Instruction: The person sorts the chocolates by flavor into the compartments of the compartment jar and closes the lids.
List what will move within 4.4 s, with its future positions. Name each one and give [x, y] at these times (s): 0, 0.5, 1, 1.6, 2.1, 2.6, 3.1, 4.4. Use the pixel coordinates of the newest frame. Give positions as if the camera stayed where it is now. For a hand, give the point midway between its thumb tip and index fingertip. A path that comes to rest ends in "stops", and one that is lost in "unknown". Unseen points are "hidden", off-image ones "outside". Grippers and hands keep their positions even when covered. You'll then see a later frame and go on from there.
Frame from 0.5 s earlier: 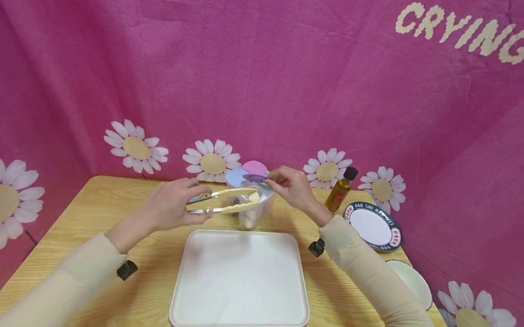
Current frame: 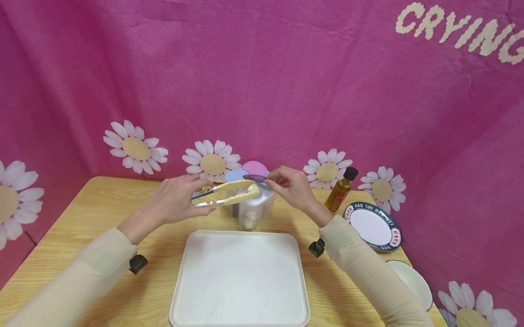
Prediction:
metal tongs with yellow tips: [210, 196] [210, 197] [182, 201] [159, 209] [156, 219] [151, 222] [150, 224] [138, 227]
left hand: [220, 197] [216, 198] [186, 204] [165, 209] [163, 218] [158, 222] [154, 226] [242, 178]

